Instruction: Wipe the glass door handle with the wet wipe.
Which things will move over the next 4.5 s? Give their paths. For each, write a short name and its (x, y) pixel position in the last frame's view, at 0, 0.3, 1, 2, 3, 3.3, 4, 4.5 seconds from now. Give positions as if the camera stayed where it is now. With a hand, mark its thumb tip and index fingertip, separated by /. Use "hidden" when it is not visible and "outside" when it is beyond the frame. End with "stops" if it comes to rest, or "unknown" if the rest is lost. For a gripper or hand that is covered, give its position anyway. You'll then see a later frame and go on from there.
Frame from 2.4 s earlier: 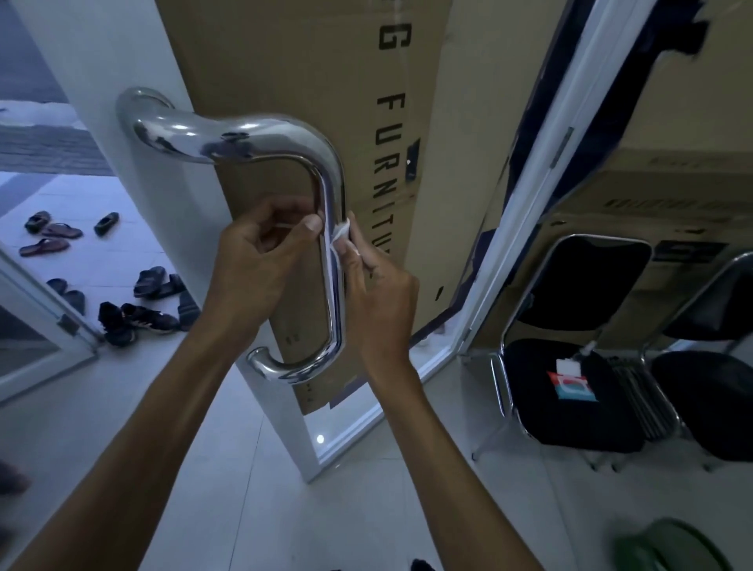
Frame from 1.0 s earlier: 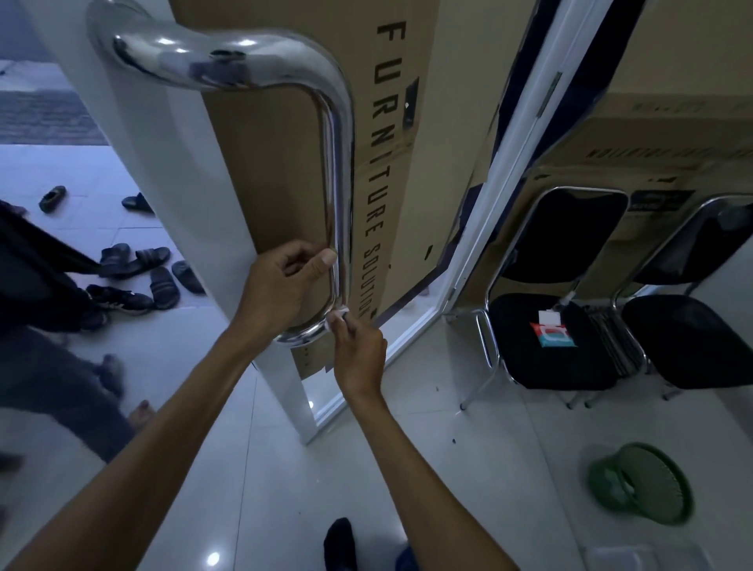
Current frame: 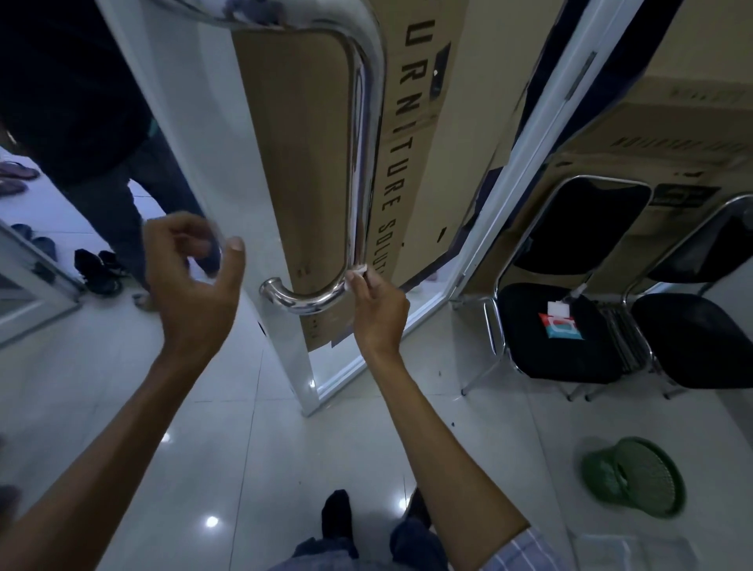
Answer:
white wet wipe: (359, 271) (358, 261) (349, 152) (334, 289) (324, 295) (326, 300) (300, 301) (272, 301)
left hand: (239, 234)/(210, 225) (264, 219)/(190, 185) (253, 185)/(190, 171) (249, 195)/(195, 184) (251, 198)/(195, 184) stops
right hand: (352, 274)/(346, 283) (347, 264)/(348, 261) (339, 167)/(360, 138) (321, 288)/(313, 299) (310, 297)/(307, 303) (316, 316)/(311, 309) (292, 303)/(292, 308) (265, 296)/(264, 306)

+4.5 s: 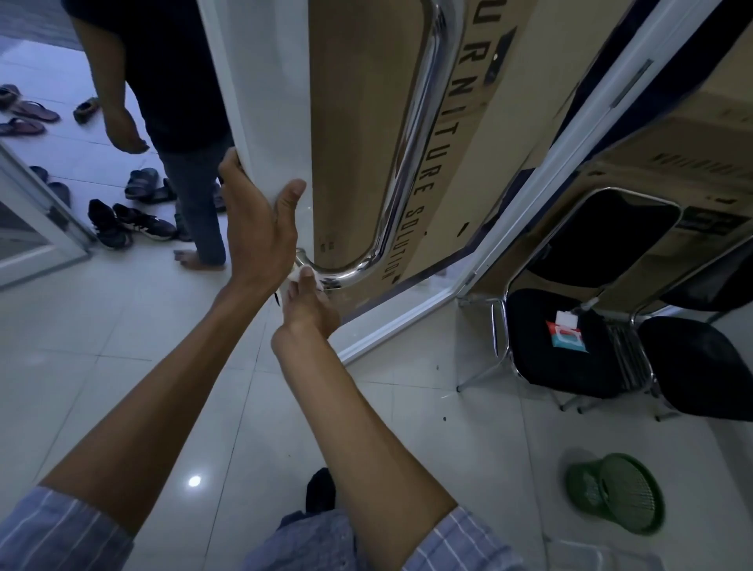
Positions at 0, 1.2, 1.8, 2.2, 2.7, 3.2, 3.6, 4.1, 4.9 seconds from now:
white wet wipe: (298, 276) (325, 285) (364, 275) (394, 245) (388, 260) (403, 225) (440, 120) outside outside
left hand: (298, 170)/(239, 150) (304, 176)/(242, 151) (304, 176)/(243, 155) (302, 173)/(241, 152) (304, 172)/(244, 154) (302, 176)/(243, 154) (304, 176)/(243, 149) (304, 176)/(247, 152) (307, 182)/(250, 154)
right hand: (292, 269)/(289, 279) (312, 277)/(311, 284) (369, 273)/(360, 276) (395, 251)/(382, 245) (388, 257)/(384, 260) (406, 225)/(391, 222) (426, 129)/(427, 113) outside outside

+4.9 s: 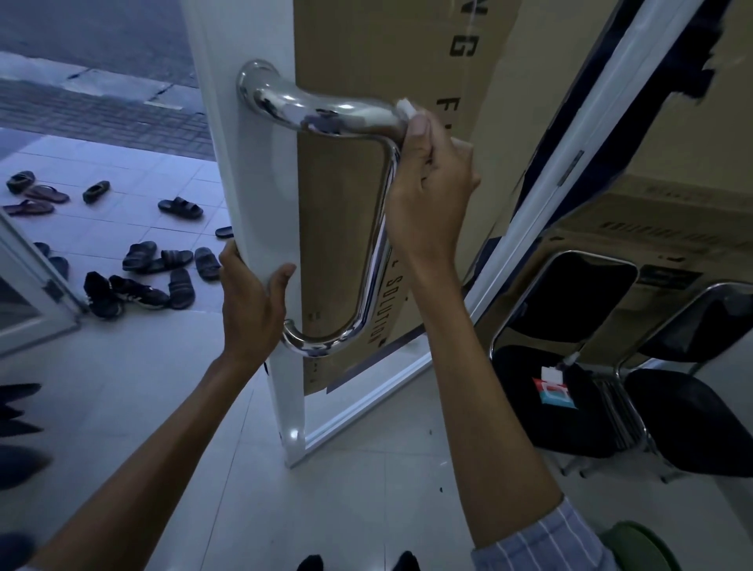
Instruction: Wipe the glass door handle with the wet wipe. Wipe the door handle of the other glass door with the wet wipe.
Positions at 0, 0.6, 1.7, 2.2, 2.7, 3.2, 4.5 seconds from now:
white wet wipe: (407, 111) hidden (382, 312) (309, 367) (383, 352) (504, 339) (446, 375)
left hand: (292, 260)/(243, 238) (292, 262)/(243, 240) (293, 265)/(244, 243) (293, 265)/(244, 244) (343, 353)/(338, 337) (461, 350)/(465, 340) (415, 378)/(449, 363)
right hand: (424, 126)/(402, 112) (329, 90)/(316, 118) (381, 319)/(377, 305) (323, 361)/(308, 353) (397, 356)/(382, 366) (513, 339)/(500, 354) (458, 385)/(435, 400)

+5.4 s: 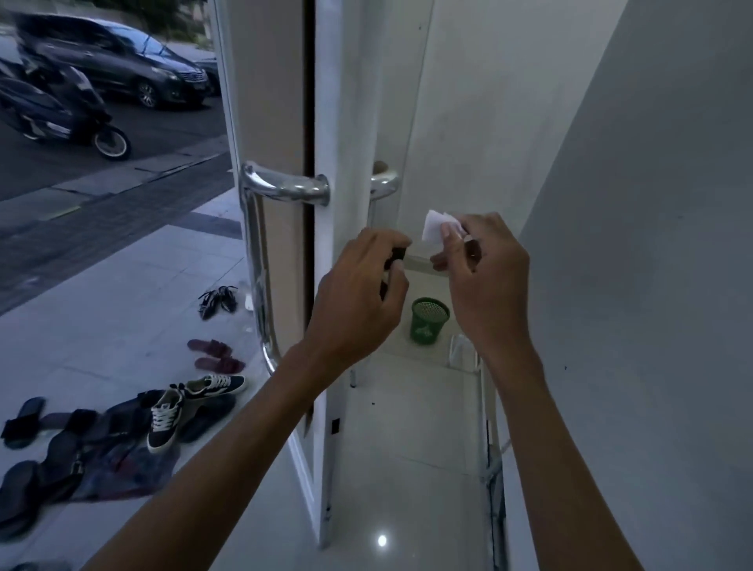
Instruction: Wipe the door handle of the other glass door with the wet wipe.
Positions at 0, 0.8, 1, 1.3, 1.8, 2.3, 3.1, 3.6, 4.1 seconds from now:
white wet wipe: (440, 227) (293, 164) (297, 171) (300, 183) (293, 179) (277, 181) (282, 178) (260, 175) (261, 176)
left hand: (398, 262)/(405, 243) (256, 197)/(257, 150) (256, 185)/(263, 156) (254, 179)/(265, 171) (257, 177)/(260, 165) (255, 179)/(254, 165) (246, 183)/(252, 161) (243, 181)/(252, 160) (245, 179)/(243, 150)
right hand: (453, 221)/(446, 221) (297, 163)/(301, 163) (295, 162)/(296, 166) (299, 175)/(302, 177) (306, 198)/(302, 168) (291, 196)/(288, 170) (288, 198)/(291, 170) (277, 174)/(274, 162) (278, 188)/(271, 162)

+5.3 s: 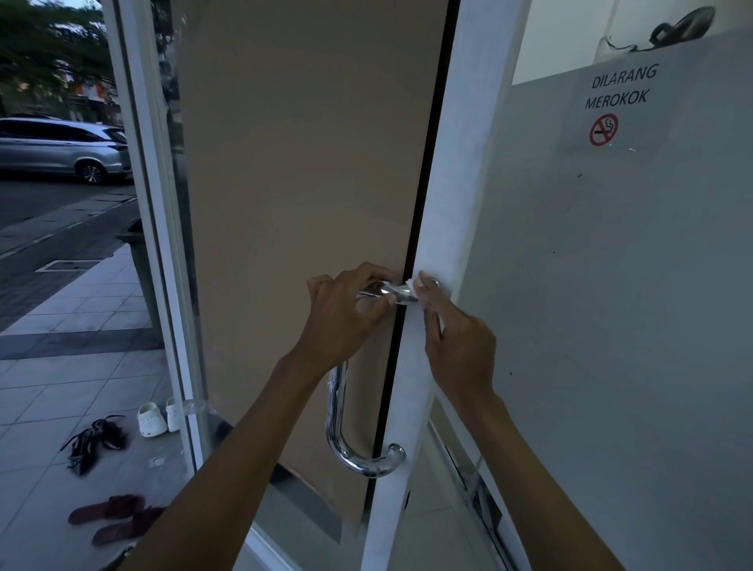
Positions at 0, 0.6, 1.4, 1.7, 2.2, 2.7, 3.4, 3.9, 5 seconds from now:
white wet wipe: (415, 286) (426, 294) (418, 287) (420, 284) (413, 284) (422, 258) (372, 245) (409, 269) hidden
left hand: (392, 293)/(392, 275) (393, 292)/(393, 276) (396, 293)/(395, 274) (398, 291)/(389, 255) (409, 288)/(388, 259) (400, 254)/(404, 276) (376, 243)/(373, 244) (393, 300)/(405, 267) (397, 297)/(416, 270)
right hand: (430, 306)/(422, 278) (433, 310)/(433, 289) (433, 298)/(426, 277) (438, 290)/(428, 270) (432, 298)/(422, 274) (441, 267)/(439, 247) (436, 283)/(429, 272) (460, 301)/(438, 270) (451, 308)/(436, 268)

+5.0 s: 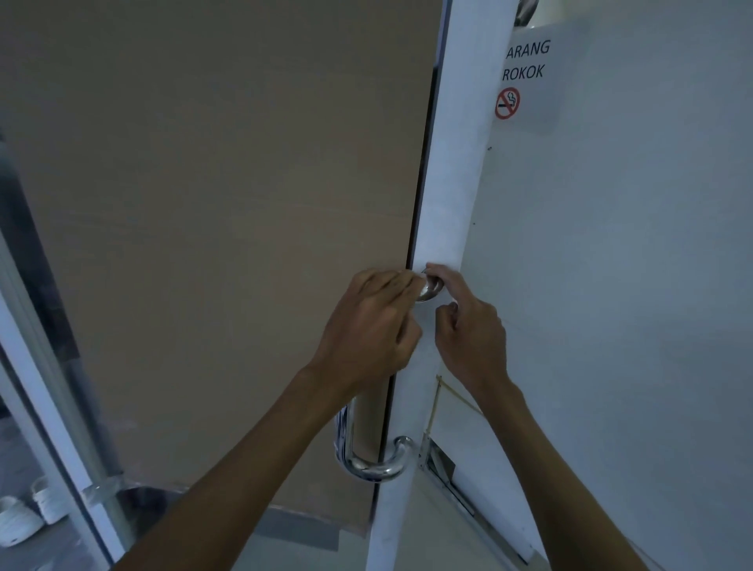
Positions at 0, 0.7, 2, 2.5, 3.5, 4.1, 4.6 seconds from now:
white wet wipe: hidden (387, 278) (358, 284) (363, 278) (356, 287) (350, 306) (371, 277)
left hand: (402, 314)/(416, 278) (375, 324)/(390, 281) (360, 344)/(351, 286) (365, 343)/(358, 285) (357, 343)/(350, 286) (358, 369)/(348, 313) (366, 334)/(364, 282)

